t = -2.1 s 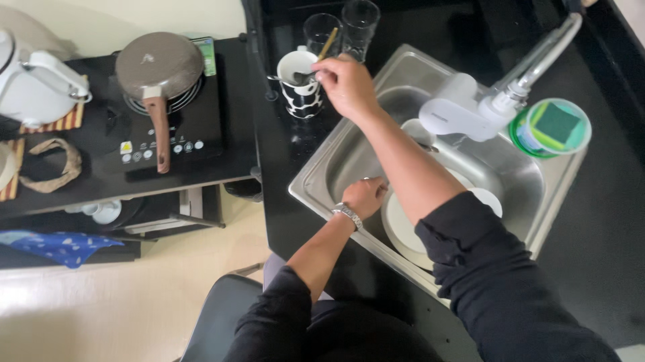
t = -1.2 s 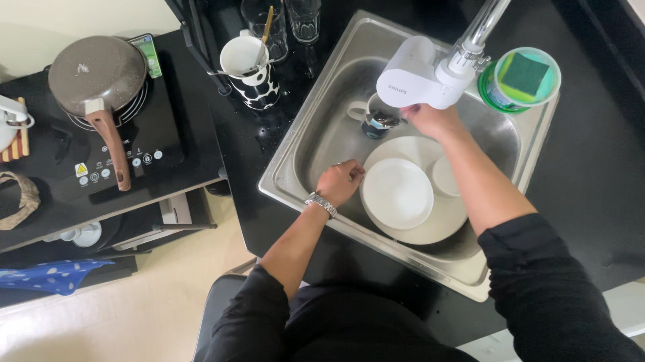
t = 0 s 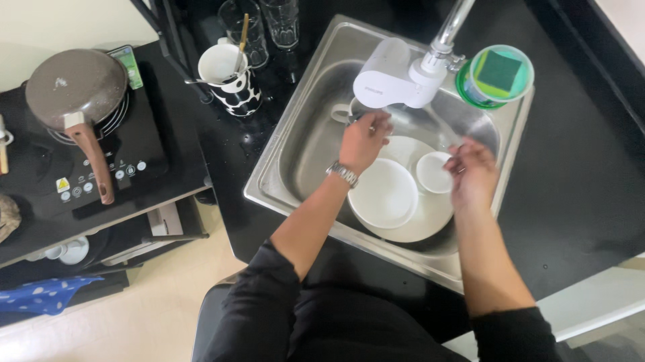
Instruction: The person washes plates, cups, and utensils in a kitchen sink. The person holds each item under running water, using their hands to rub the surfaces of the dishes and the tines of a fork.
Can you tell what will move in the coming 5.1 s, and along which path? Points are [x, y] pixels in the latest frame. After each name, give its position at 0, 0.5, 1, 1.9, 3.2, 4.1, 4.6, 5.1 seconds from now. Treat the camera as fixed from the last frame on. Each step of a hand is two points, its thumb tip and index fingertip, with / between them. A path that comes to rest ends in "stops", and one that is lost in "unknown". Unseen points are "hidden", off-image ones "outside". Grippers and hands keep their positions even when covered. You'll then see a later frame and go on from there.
silver fork: [428, 129] [418, 150] [415, 149] [418, 146] [405, 147] [405, 147] [414, 153] [417, 148]
left hand: [386, 127]/[390, 123] [409, 107]/[408, 109] [417, 105]/[407, 105] [418, 106]/[411, 111] [405, 113]/[401, 107] [413, 118]/[406, 114] [422, 115]/[415, 124] [420, 119]/[409, 122]
right hand: [468, 152]/[467, 146] [430, 181]/[431, 176] [423, 179]/[426, 173] [425, 182]/[428, 172] [411, 181]/[404, 175] [407, 185]/[400, 180] [416, 188]/[409, 183] [426, 184]/[420, 181]

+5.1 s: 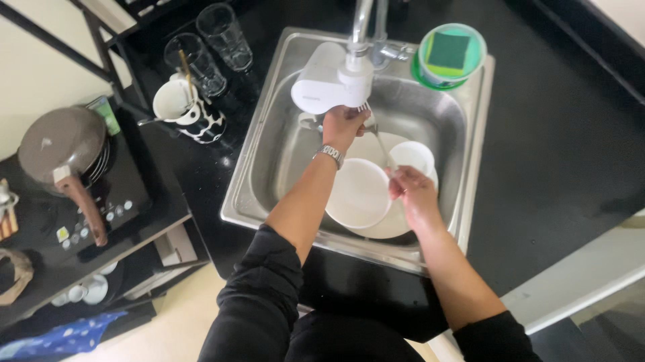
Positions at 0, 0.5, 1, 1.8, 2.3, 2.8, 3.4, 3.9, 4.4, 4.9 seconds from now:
silver fork: [380, 141] [384, 122] [381, 127] [387, 130] [390, 129] [385, 127] [329, 129] [329, 129] [386, 125] [383, 142]
left hand: [375, 113]/[367, 117] [342, 109]/[342, 113] [362, 109]/[360, 107] [366, 106]/[368, 110] [375, 98]/[377, 111] [360, 110]/[361, 108] [305, 138]/[305, 135] [310, 146]/[308, 140] [368, 105]/[369, 104] [372, 108]/[369, 109]
right hand: [396, 175]/[390, 173] [418, 135]/[419, 131] [492, 178]/[498, 164] [533, 243]/[547, 256] unknown

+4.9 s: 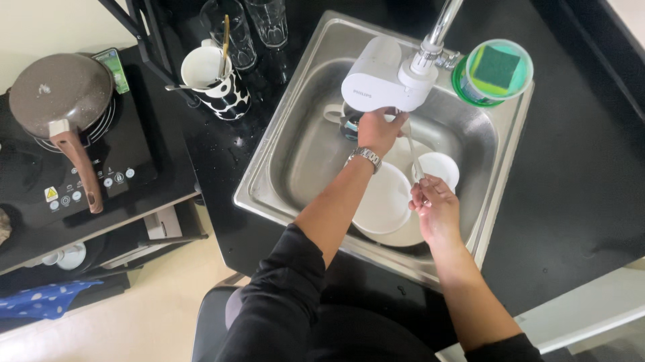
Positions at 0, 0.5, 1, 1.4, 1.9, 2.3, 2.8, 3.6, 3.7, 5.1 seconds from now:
silver fork: [412, 151] [414, 152] [415, 156] [372, 130] [369, 127] [399, 113] [400, 116] [376, 132] [361, 125] [213, 81]
left hand: [410, 114]/[404, 115] [412, 112]/[404, 111] [412, 115]/[402, 110] [351, 147]/[347, 139] [346, 150]/[342, 140] [343, 156]/[345, 151] [343, 161]/[345, 155] [346, 158]/[348, 154] [346, 158]/[348, 154] [346, 165]/[351, 161]
right hand: [425, 186]/[422, 184] [423, 188]/[424, 189] [436, 188]/[434, 189] [406, 111]/[410, 118] [389, 108]/[394, 112] [427, 96]/[426, 105] [429, 103]/[420, 109] [382, 140]/[378, 137] [367, 132]/[362, 132] [374, 123]/[373, 115]

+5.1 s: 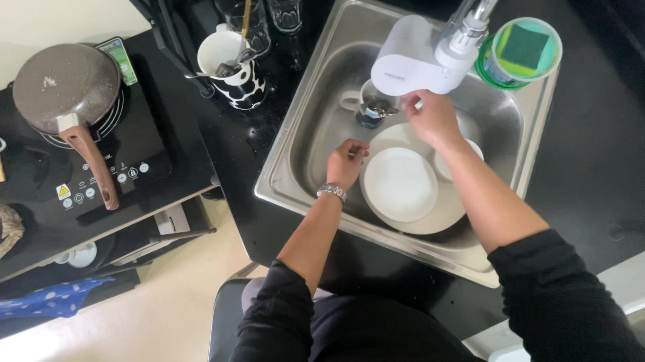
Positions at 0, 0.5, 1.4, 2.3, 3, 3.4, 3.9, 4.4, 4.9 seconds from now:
gold spoon: hidden hidden hidden [456, 109] [429, 133] [427, 132] [432, 124] [431, 127] [424, 133]
left hand: [365, 152]/[371, 149] [362, 153]/[369, 150] [363, 155]/[370, 151] [430, 102]/[417, 105] [429, 100]/[437, 106] [433, 97]/[427, 109] [445, 103]/[432, 108] [440, 92]/[435, 103] [432, 105]/[425, 105]
right hand: [395, 108]/[394, 99] [398, 99]/[395, 97] [403, 91]/[402, 88] [516, 129]/[493, 126] [442, 163]/[435, 152] [433, 162]/[424, 156] [440, 154]/[429, 150] [441, 158]/[430, 154] [432, 164]/[423, 159]

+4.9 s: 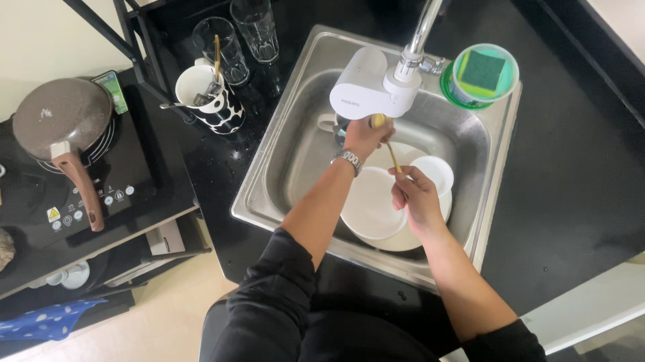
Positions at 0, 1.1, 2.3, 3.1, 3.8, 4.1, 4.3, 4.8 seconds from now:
gold spoon: [391, 152] [400, 155] [395, 150] [395, 154] [404, 152] [420, 145] [424, 147] [413, 151]
left hand: [396, 125]/[392, 125] [396, 111]/[390, 118] [395, 114]/[391, 120] [394, 115]/[399, 125] [411, 113]/[402, 123] [402, 114]/[396, 125] [407, 117]/[402, 130] [396, 116]/[393, 120]
right hand: [399, 180]/[391, 176] [412, 174]/[398, 179] [406, 173]/[399, 171] [402, 188]/[395, 180] [418, 184]/[411, 173] [440, 175]/[433, 167] [440, 176]/[435, 168] [433, 179]/[425, 173]

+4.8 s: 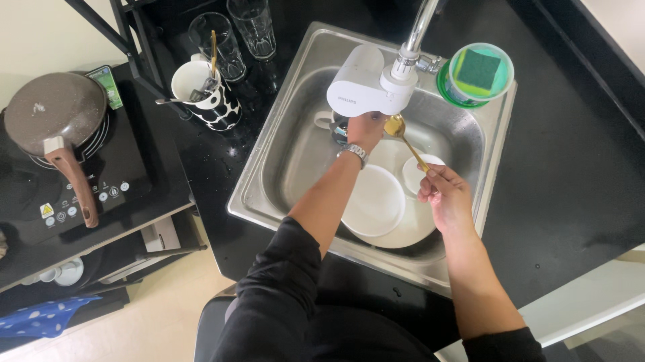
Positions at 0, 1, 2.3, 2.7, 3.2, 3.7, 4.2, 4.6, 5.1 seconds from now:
gold spoon: [411, 150] [346, 131] [348, 132] [350, 136] [353, 135] [428, 112] [430, 120] [424, 130] [421, 135]
left hand: [395, 114]/[391, 118] [316, 152]/[317, 156] [319, 156]/[320, 160] [320, 156]/[321, 160] [322, 157]/[324, 161] [399, 121]/[390, 120] [392, 115]/[391, 120] [386, 113]/[390, 117] [395, 112]/[395, 117]
right hand: [430, 177]/[423, 171] [367, 115]/[365, 117] [347, 127]/[352, 130] [359, 124]/[362, 130] [369, 118]/[367, 123] [476, 100]/[460, 106] [472, 120]/[458, 120] [462, 137]/[451, 134] [457, 146]/[445, 145]

